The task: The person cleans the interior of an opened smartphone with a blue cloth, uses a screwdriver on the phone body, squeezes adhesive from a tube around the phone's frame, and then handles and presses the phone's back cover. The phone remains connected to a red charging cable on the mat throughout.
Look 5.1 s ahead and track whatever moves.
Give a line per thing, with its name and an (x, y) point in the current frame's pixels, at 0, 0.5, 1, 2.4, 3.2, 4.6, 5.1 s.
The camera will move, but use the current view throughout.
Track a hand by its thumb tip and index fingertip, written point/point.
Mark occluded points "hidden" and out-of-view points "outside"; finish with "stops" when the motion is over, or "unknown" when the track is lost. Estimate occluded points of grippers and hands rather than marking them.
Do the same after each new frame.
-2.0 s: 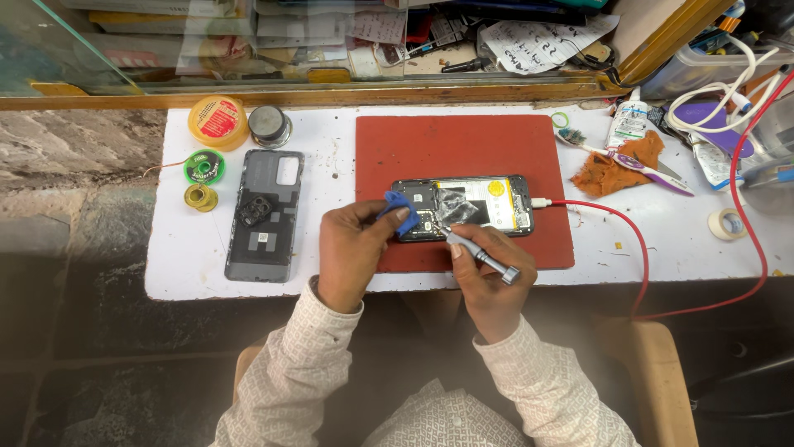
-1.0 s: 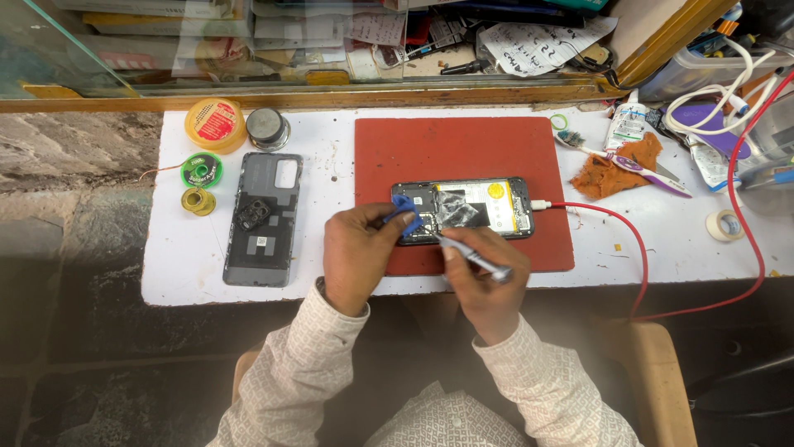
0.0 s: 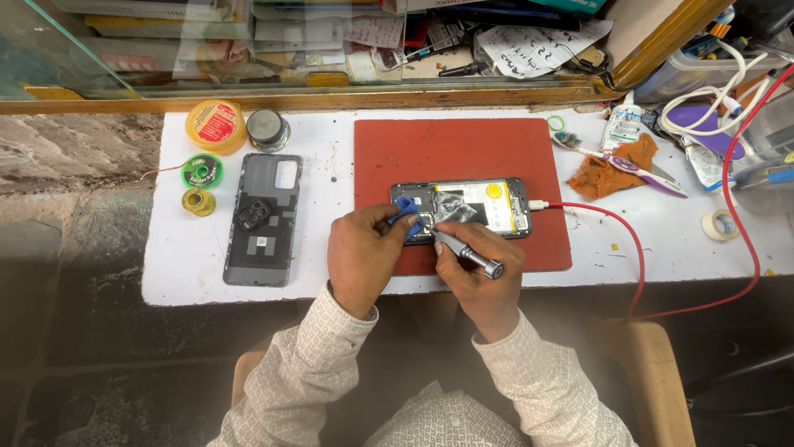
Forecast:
grey precision screwdriver: (466, 252) (466, 253) (489, 257) (459, 264) stops
left hand: (412, 218)/(400, 211) (408, 220)/(399, 210) (398, 218)/(398, 221) (399, 223)/(396, 226) stops
right hand: (441, 244)/(442, 224) (439, 245)/(440, 225) (458, 247)/(459, 230) (434, 257)/(434, 237) (440, 254)/(437, 236) (432, 258)/(431, 238) (433, 258)/(431, 238)

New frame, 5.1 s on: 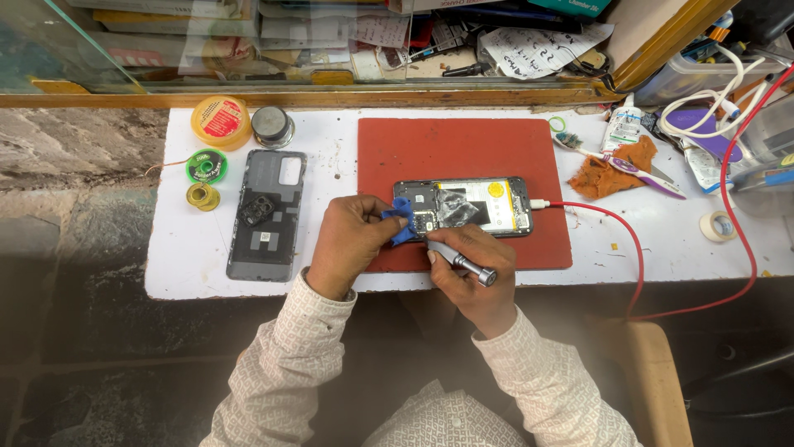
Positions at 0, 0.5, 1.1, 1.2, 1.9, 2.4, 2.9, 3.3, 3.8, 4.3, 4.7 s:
blue cloth: (402, 220) (413, 218) (413, 217) (413, 217) (408, 206) (392, 203) (451, 269) (427, 184) (411, 194) (452, 186) (502, 185)
grey precision screwdriver: (459, 260) (477, 258) (471, 256) (470, 256) (462, 255) (552, 252) (511, 243) (454, 175) (413, 198) (444, 191) (507, 190)
left hand: (400, 222)/(397, 223) (410, 221)/(403, 219) (411, 221)/(402, 218) (410, 222)/(401, 220) (406, 212)/(400, 210) (390, 201)/(387, 210) (446, 262)/(449, 272) (386, 216)/(385, 204) (415, 243)/(389, 202) (424, 247)/(390, 185) (422, 247)/(392, 185)
right hand: (436, 253)/(434, 233) (451, 250)/(451, 232) (448, 249)/(448, 231) (449, 250)/(447, 233) (442, 245)/(443, 225) (535, 244)/(526, 242) (462, 262)/(468, 256) (440, 187)/(432, 164) (430, 200)/(402, 186) (461, 197)/(434, 183) (520, 196)/(493, 181)

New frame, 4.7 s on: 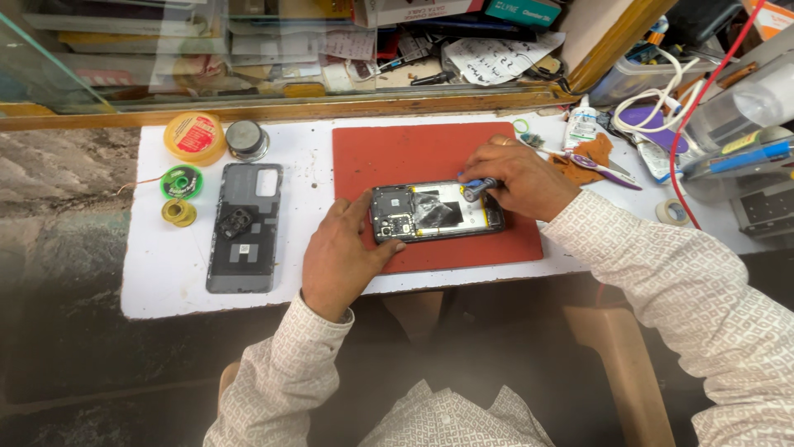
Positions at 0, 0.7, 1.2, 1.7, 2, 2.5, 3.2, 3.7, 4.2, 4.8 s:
blue cloth: (474, 185) (507, 217) (504, 233) (465, 247) (445, 252) (413, 247) (371, 227) (420, 246) (473, 267) (574, 256)
grey precision screwdriver: (479, 189) (521, 244) (517, 276) (457, 290) (439, 299) (391, 307) (356, 275) (339, 274) (510, 318) (688, 301)
left hand: (401, 247)/(368, 190) (400, 251)/(368, 192) (397, 253)/(369, 193) (398, 252)/(368, 193) (395, 253)/(371, 194) (367, 247)/(369, 195) (363, 244)/(366, 192) (363, 240)/(358, 183) (365, 248)/(356, 185) (373, 243)/(382, 203)
right hand: (491, 195)/(465, 181) (525, 243)/(501, 216) (522, 255)/(500, 227) (470, 273)/(463, 235) (456, 278)/(444, 241) (427, 281)/(411, 241) (402, 242)/(378, 213) (392, 246)/(382, 243) (482, 269)/(468, 255) (575, 253)/(562, 236)

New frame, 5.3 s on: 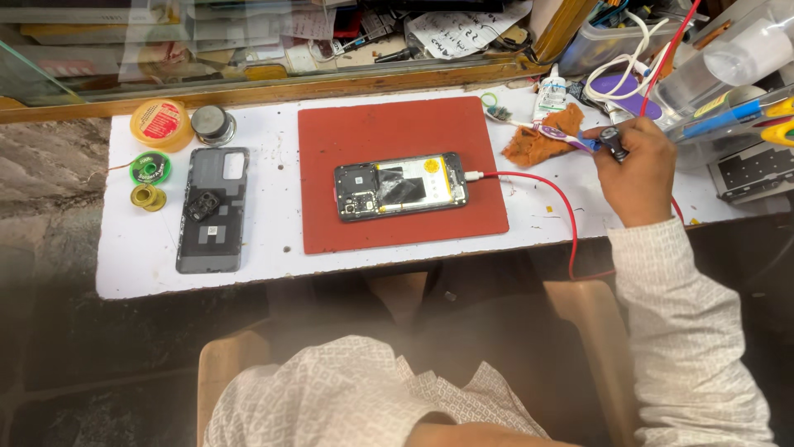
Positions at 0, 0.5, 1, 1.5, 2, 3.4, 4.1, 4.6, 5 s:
blue cloth: (588, 144) (572, 133) stops
grey precision screwdriver: (613, 143) (574, 147) stops
white adhesive tube: (551, 97) (551, 97) (548, 93) (568, 71) (602, 111) (485, 298) (485, 293) (451, 280) (451, 269)
small white tube cap: (555, 71) (555, 71) (561, 62) (567, 53) hidden (453, 292) (452, 285) (408, 274) (407, 267)
right hand: (596, 147)/(595, 138) (565, 156)/(574, 145) (551, 96)/(571, 83) (548, 81)/(575, 50) (576, 136)/(613, 98) (495, 300)/(492, 278) (495, 296)/(493, 273) (472, 286)/(466, 256) (472, 288)/(469, 261)

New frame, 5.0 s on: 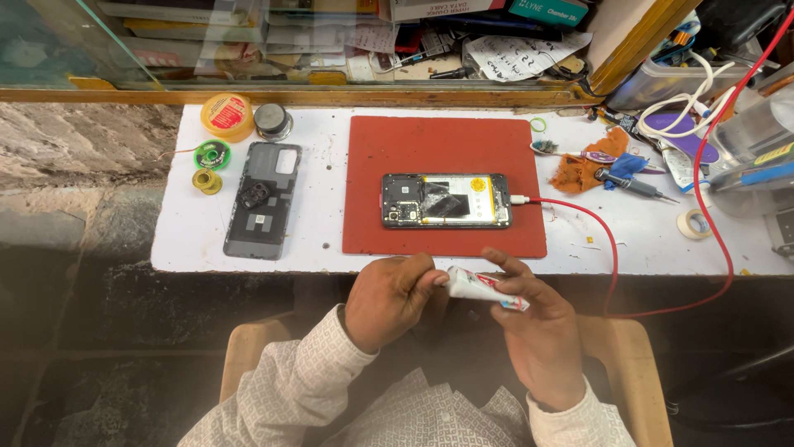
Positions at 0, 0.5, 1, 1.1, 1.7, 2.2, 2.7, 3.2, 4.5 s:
white adhesive tube: (481, 287) (523, 275) (540, 292) (537, 293) (553, 275) (511, 238) (421, 204) stops
small white tube cap: (440, 279) (376, 210) (327, 156) (318, 147) stops
left hand: (447, 277)/(429, 284) (361, 177)/(360, 188) (354, 150)/(331, 128) (395, 194)/(366, 152) (415, 236)/(385, 170) (396, 208)/(385, 168) (397, 207)/(386, 178) stops
right hand: (502, 309)/(502, 281) (523, 297)/(532, 258) (564, 323)/(556, 293) (569, 316)/(557, 288) (558, 289)/(569, 262) (508, 248)/(528, 229) (424, 212)/(435, 192) (417, 209)/(427, 191) (420, 206)/(430, 188)

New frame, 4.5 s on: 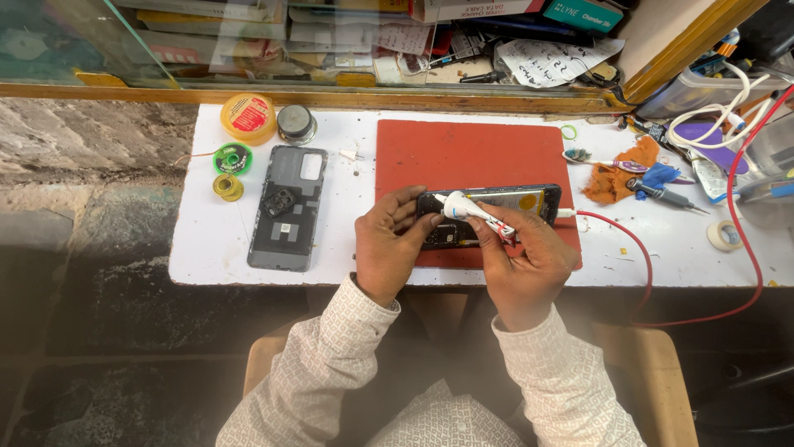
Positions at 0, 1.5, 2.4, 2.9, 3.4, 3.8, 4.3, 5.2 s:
white adhesive tube: (475, 215) (512, 214) (531, 215) (543, 213) (560, 210) (566, 210) (575, 212) (600, 208)
right hand: (476, 220)/(489, 203) (511, 216)/(526, 203) (529, 217)/(545, 205) (543, 215)/(561, 203) (555, 213)/(576, 201) (563, 214)/(582, 202) (574, 211)/(592, 203) (596, 207)/(616, 199)

